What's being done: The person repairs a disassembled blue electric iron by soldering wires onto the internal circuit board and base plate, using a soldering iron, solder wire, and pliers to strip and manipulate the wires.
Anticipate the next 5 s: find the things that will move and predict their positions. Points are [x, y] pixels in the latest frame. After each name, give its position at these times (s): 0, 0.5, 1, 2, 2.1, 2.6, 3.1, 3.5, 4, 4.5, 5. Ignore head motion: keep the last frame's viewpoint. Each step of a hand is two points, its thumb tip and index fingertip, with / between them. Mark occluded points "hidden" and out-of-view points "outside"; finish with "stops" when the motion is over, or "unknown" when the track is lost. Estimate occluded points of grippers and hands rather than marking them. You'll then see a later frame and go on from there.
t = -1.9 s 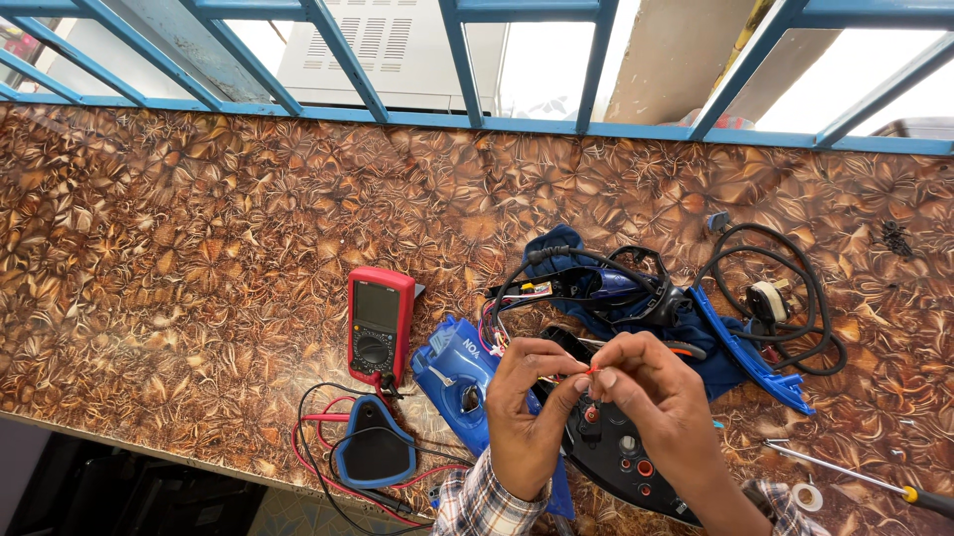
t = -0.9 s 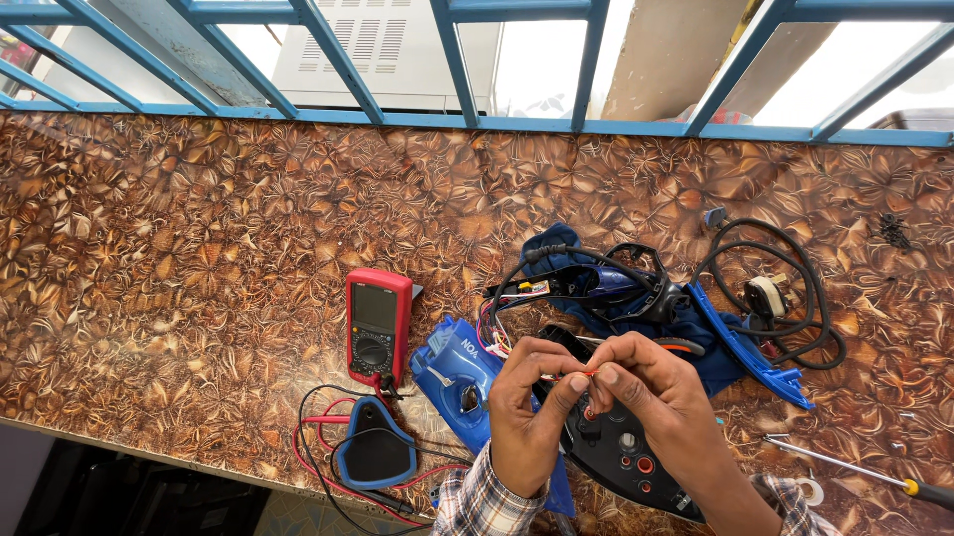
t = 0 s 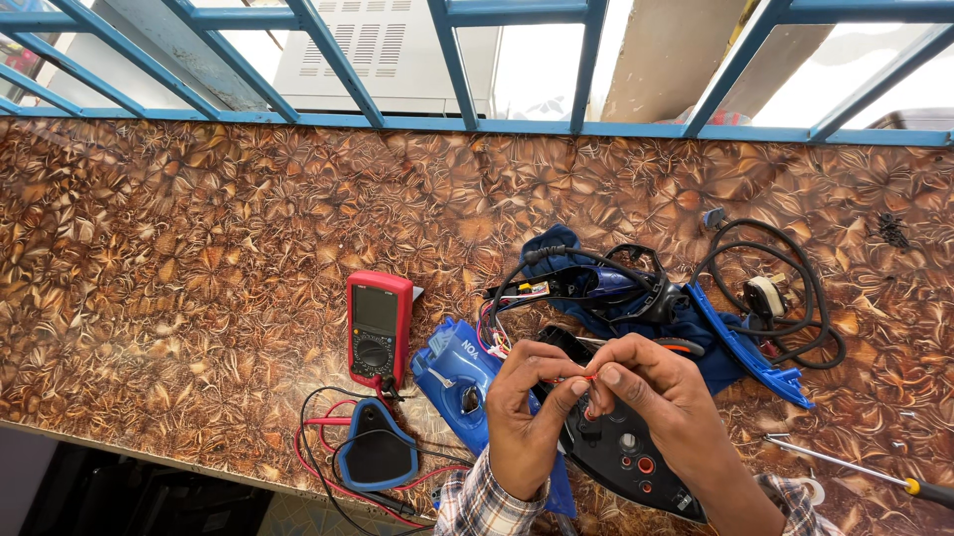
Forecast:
thin red iron wire: [587, 377] [584, 382] [573, 360] [581, 376] [582, 375] [573, 369] [576, 381] [584, 380] stops
left hand: [582, 378]/[586, 375] [582, 377]/[577, 373] [566, 379]/[581, 375] [577, 384]/[585, 388] [576, 385]/[586, 389] [576, 382]/[578, 400] [572, 378]/[573, 395] [571, 372]/[583, 349] [587, 379]/[585, 384] stops
right hand: [605, 370]/[588, 374] [602, 374]/[589, 384] [587, 380]/[579, 382] [597, 374]/[584, 384] [597, 373]/[584, 383] [592, 380]/[580, 391] [585, 390]/[574, 381] [592, 378]/[584, 382] [603, 373]/[594, 379] [601, 380]/[588, 373] [595, 382]/[594, 380]

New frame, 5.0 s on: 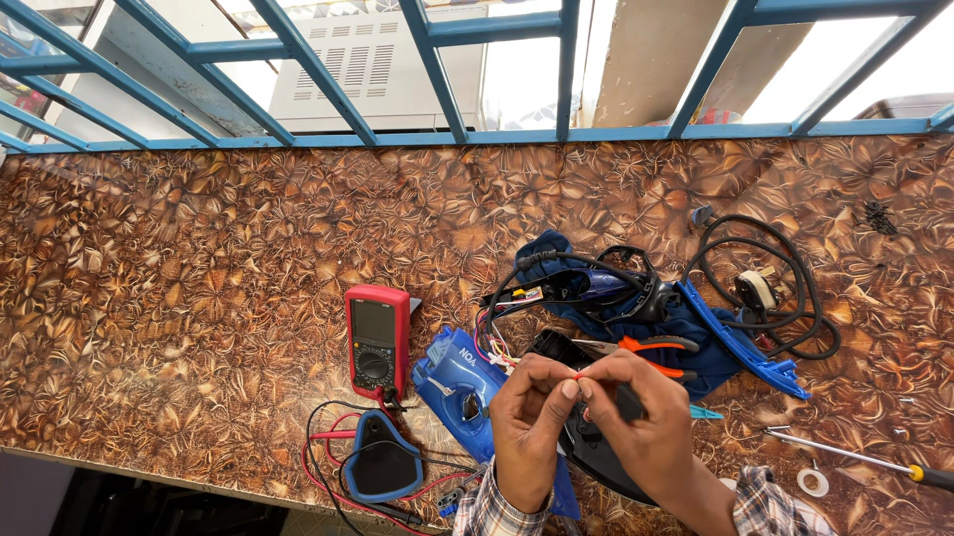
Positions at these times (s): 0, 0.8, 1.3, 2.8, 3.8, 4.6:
orange-handled needle-nose pliers: [638, 348] [638, 348] [636, 353] [696, 399] [588, 394] [636, 404]
thin red iron wire: [575, 377] [560, 361] [578, 363] [585, 354] [577, 358] [620, 370]
left hand: [573, 381]/[577, 383] [557, 372]/[560, 367] [572, 370]/[579, 367] [578, 360]/[585, 359] [556, 365]/[564, 356] [606, 370]/[621, 383]
right hand: [582, 382]/[581, 380] [582, 393]/[579, 373] [654, 377]/[657, 333] [705, 423]/[645, 397] [596, 373]/[570, 370] [613, 419]/[604, 389]

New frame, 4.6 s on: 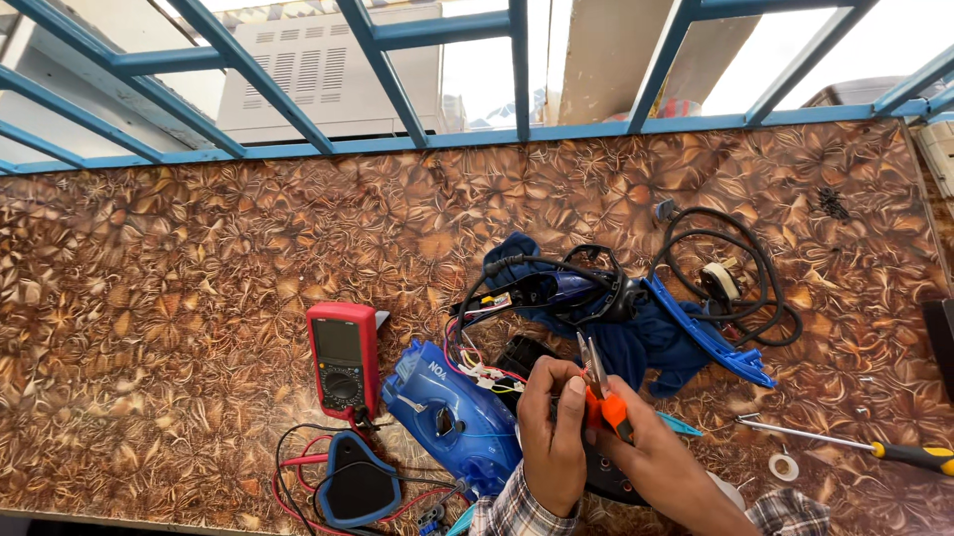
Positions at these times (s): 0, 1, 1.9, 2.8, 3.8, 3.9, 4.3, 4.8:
orange-handled needle-nose pliers: [605, 405] [618, 408] [640, 382] [620, 407] [624, 399] [624, 392] [626, 381] [603, 398]
thin red iron wire: [584, 375] [592, 382] [590, 388] [559, 375] [557, 380] [559, 380] [578, 393] [508, 369]
left hand: [570, 376]/[587, 388] [585, 382]/[589, 391] [583, 392]/[593, 400] [575, 394]/[577, 394] [572, 407]/[575, 415] [572, 408]/[575, 415] [580, 404]/[584, 408] [569, 401]/[579, 408]
right hand: [583, 422]/[574, 391] [595, 433]/[592, 424] [597, 389]/[592, 388] [587, 398]/[587, 398] [588, 404]/[586, 405] [591, 404]/[586, 404] [590, 393]/[582, 395] [579, 387]/[588, 354]

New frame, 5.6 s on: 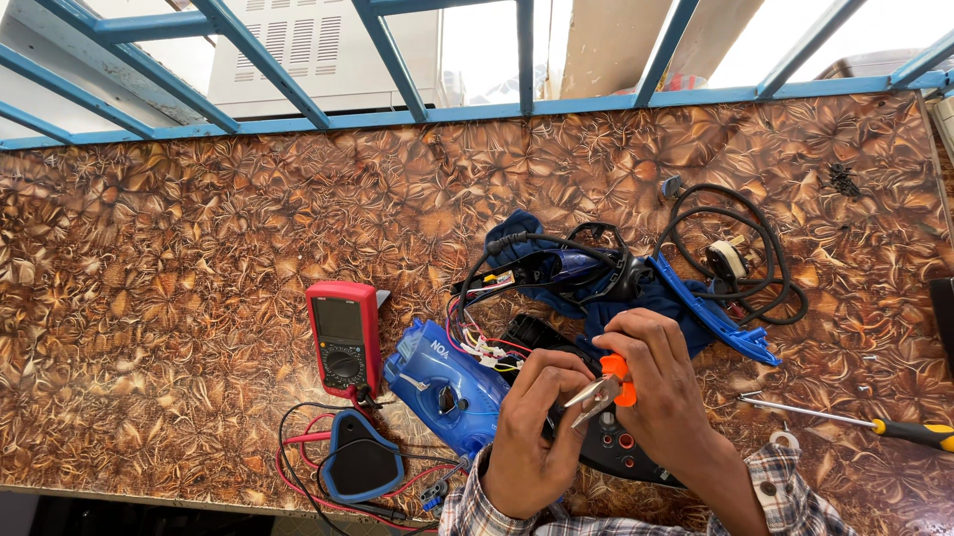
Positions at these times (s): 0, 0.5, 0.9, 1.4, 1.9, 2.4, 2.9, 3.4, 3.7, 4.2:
orange-handled needle-nose pliers: [617, 383] [617, 387] [617, 384] [615, 385] [643, 350] [669, 385] [663, 367] [672, 394] [664, 393] [646, 381]
thin red iron wire: [519, 348] [523, 351] [590, 376] [523, 360] [595, 378] [603, 378] [611, 389] [611, 388] [530, 354] [611, 396]
left hand: [587, 394]/[597, 396] [594, 399]/[601, 405] [581, 384]/[592, 376] [598, 388]/[608, 391] [586, 376]/[599, 382] [594, 376]/[599, 377] [609, 390]/[611, 393] [604, 387]/[606, 393] stops
right hand: [606, 366]/[598, 340] [610, 364]/[606, 370] [610, 373]/[597, 386] [581, 381]/[591, 404] [611, 373]/[602, 312] [622, 383]/[605, 374] [619, 383]/[619, 394] [627, 391]/[610, 382] [621, 393]/[614, 398] [610, 381]/[602, 383]

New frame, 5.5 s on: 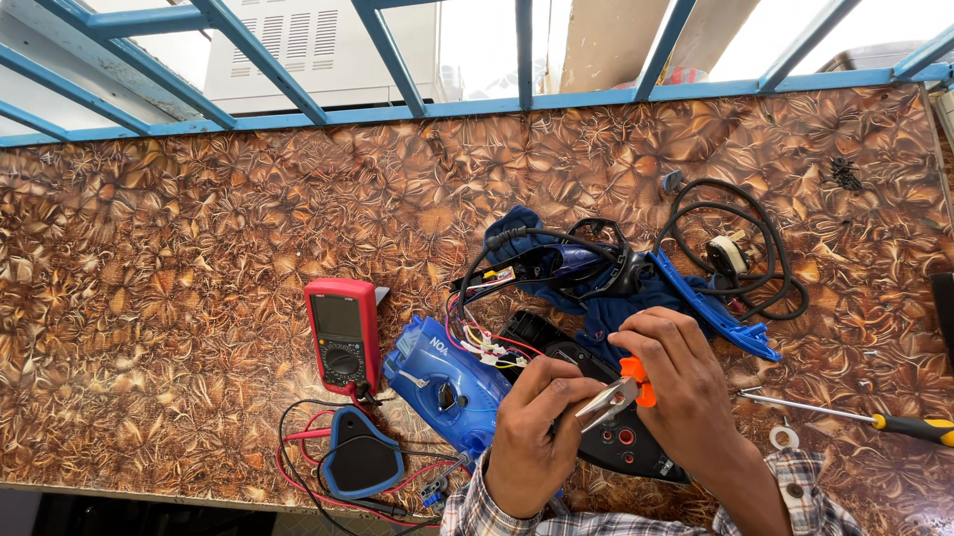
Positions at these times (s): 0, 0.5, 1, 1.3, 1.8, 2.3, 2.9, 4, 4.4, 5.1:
orange-handled needle-nose pliers: [635, 384] [634, 384] [647, 374] [677, 363] [682, 403] [676, 406] [677, 371] [667, 401] [639, 388] [655, 370]
left hand: [591, 394]/[605, 387] [586, 392]/[606, 385] [608, 384]/[617, 389] [602, 380]/[610, 376] [602, 381]/[610, 383] [608, 386]/[612, 391] [609, 386]/[616, 385] [595, 382]/[597, 377] stops
right hand: [624, 365]/[615, 337] [621, 363]/[622, 364] [623, 373]/[616, 394] [627, 370]/[610, 346] [621, 387]/[610, 374] [623, 388]/[608, 383] [618, 372]/[609, 372] [607, 386]/[601, 385] [615, 370]/[612, 357] [646, 351]/[641, 333]

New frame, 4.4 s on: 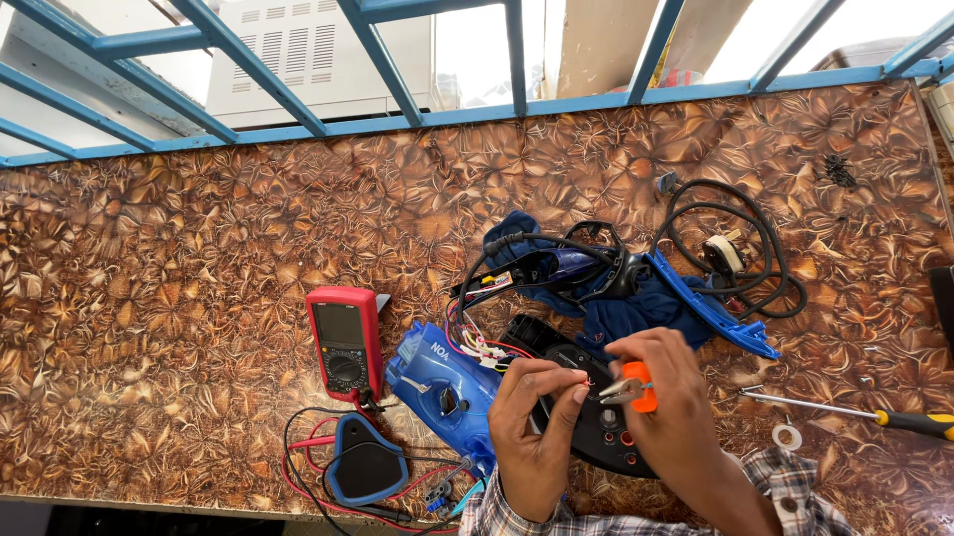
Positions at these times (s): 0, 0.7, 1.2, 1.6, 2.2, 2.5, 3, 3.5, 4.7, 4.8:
orange-handled needle-nose pliers: [637, 389] [652, 371] [653, 372] [654, 364] [652, 373] [654, 373] [676, 374] [670, 399] [634, 418] [635, 417]
thin red iron wire: [525, 353] [520, 352] [522, 353] [521, 353] [522, 356] [521, 355] [522, 356] [526, 356] [553, 344] [554, 344]
right hand: [612, 372]/[609, 359] [643, 352]/[638, 335] [651, 354]/[640, 334] [655, 357]/[643, 335] [654, 362]/[641, 334] [657, 359]/[644, 330] [631, 356]/[630, 349] [608, 391]/[601, 392] [586, 395]/[593, 395] [587, 391]/[594, 392]

